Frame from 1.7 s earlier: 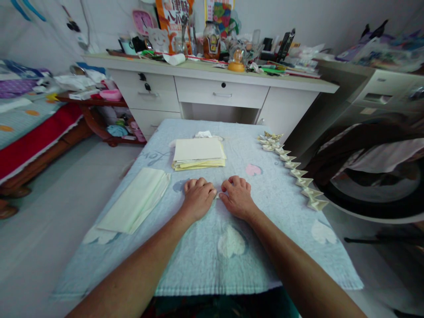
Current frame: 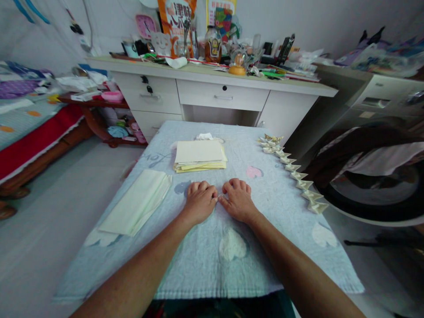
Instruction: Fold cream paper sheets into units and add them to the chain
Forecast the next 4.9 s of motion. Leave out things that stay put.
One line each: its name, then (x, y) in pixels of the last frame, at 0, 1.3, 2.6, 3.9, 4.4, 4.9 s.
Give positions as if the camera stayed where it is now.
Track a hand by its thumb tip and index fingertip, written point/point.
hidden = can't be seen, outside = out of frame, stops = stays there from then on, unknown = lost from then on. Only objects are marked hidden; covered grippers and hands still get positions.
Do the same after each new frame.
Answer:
small folded cream paper unit: (219, 198) (222, 200) (221, 188) (220, 192) (221, 193) (218, 190)
left hand: (215, 199)/(215, 198) (221, 201)/(222, 198) (213, 184)/(213, 186) (221, 194)/(219, 195) (218, 189)/(216, 192) (213, 183)/(216, 188)
right hand: (218, 198)/(224, 193) (227, 200)/(226, 196) (228, 191)/(230, 189) (223, 195)/(224, 199) (223, 193)/(224, 199) (225, 192)/(224, 193)

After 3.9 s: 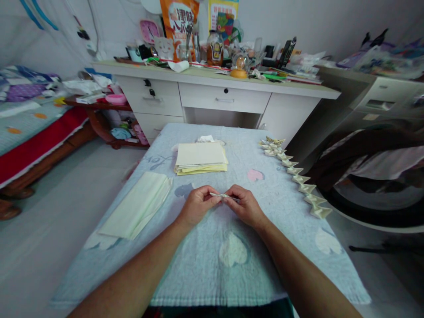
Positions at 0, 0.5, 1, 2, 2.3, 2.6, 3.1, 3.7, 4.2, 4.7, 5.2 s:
left hand: (222, 198)/(220, 198) (218, 192)/(216, 195) (214, 186)/(217, 192) (222, 200)/(223, 192) (223, 200)/(224, 194) (221, 201)/(223, 194) (221, 202)/(224, 196) (219, 196)/(225, 193) (222, 197)/(222, 195) stops
right hand: (224, 199)/(224, 203) (224, 197)/(224, 202) (226, 195)/(224, 196) (225, 198)/(234, 190) (225, 198)/(230, 193) (225, 199)/(229, 194) (226, 199)/(230, 195) (227, 196)/(236, 194) (227, 196)/(228, 196) (225, 197)/(224, 198) (225, 199)/(224, 198)

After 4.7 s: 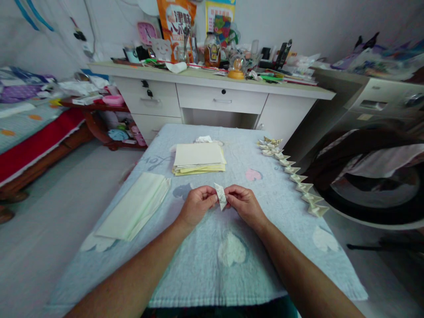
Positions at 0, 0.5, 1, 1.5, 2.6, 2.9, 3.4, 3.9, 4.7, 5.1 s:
left hand: (220, 196)/(219, 198) (221, 198)/(219, 198) (218, 198)/(219, 198) (218, 200)/(221, 201) (223, 205)/(216, 189) (221, 201)/(221, 194) (215, 199)/(221, 199) (210, 200)/(217, 197) stops
right hand: (223, 196)/(223, 197) (224, 198)/(223, 198) (223, 200)/(224, 202) (224, 199)/(225, 203) (228, 196)/(227, 199) (229, 195)/(228, 197) (232, 198)/(232, 186) (235, 195)/(229, 193) (231, 197)/(227, 196) (233, 192)/(228, 191)

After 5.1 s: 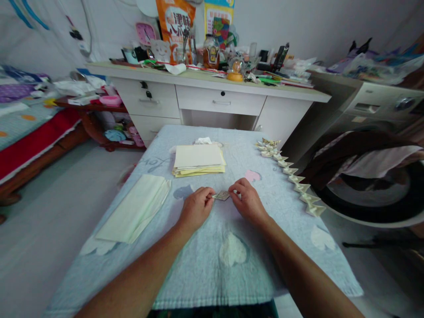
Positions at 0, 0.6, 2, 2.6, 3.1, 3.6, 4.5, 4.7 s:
small folded cream paper unit: (223, 195) (237, 187) (269, 155) (268, 154) hidden hidden hidden hidden
left hand: (211, 199)/(215, 197) (212, 200)/(215, 196) (211, 202)/(215, 199) (211, 203)/(216, 200) (211, 202)/(215, 201) (209, 200)/(214, 200) (207, 199)/(210, 200) (202, 191)/(204, 193)
right hand: (232, 193)/(228, 192) (240, 187)/(236, 191) (274, 158)/(272, 159) (242, 180)/(240, 178) (223, 175)/(221, 168) (207, 170)/(200, 166) (197, 169)/(196, 167) (194, 168)/(196, 169)

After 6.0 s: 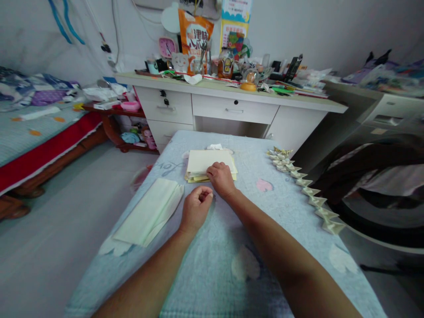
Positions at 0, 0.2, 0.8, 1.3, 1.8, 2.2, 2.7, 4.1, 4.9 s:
cream paper sheet with printed side: (210, 161) (210, 162) (224, 171) (240, 198) (236, 208) (233, 206) (234, 204) (237, 212) (235, 212)
left hand: (211, 194)/(212, 194) (210, 194)/(211, 193) (214, 194)/(204, 180) (222, 199)/(220, 199) (219, 203)/(218, 193) (218, 199)/(218, 198) (219, 200)/(219, 199) (226, 219)/(226, 195) (223, 215)/(227, 209)
right hand: (207, 173)/(209, 175) (210, 171)/(210, 173) (245, 174)/(245, 179) (256, 188)/(254, 192) (257, 204)/(256, 192) (258, 232)/(244, 200) (252, 220)/(241, 211) (251, 209)/(249, 200) (250, 210)/(248, 193)

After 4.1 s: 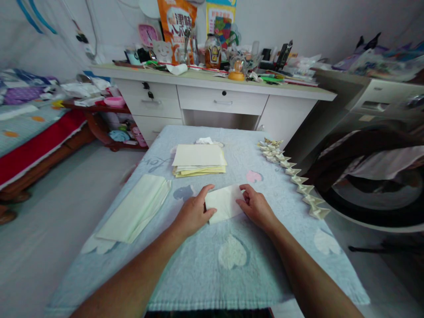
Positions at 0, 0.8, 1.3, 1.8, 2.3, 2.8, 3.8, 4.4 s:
left hand: (214, 211)/(214, 188) (211, 208)/(216, 201) (216, 210)/(225, 208) (221, 218)/(229, 208) (221, 216)/(228, 207) (213, 202)/(211, 191) (212, 195)/(211, 195) (209, 192)/(208, 195)
right hand: (239, 200)/(238, 191) (238, 201)/(237, 185) (238, 200)/(237, 185) (238, 200)/(238, 185) (238, 200)/(237, 187) (238, 200)/(237, 187) (237, 194)/(239, 197) (238, 192)/(240, 201)

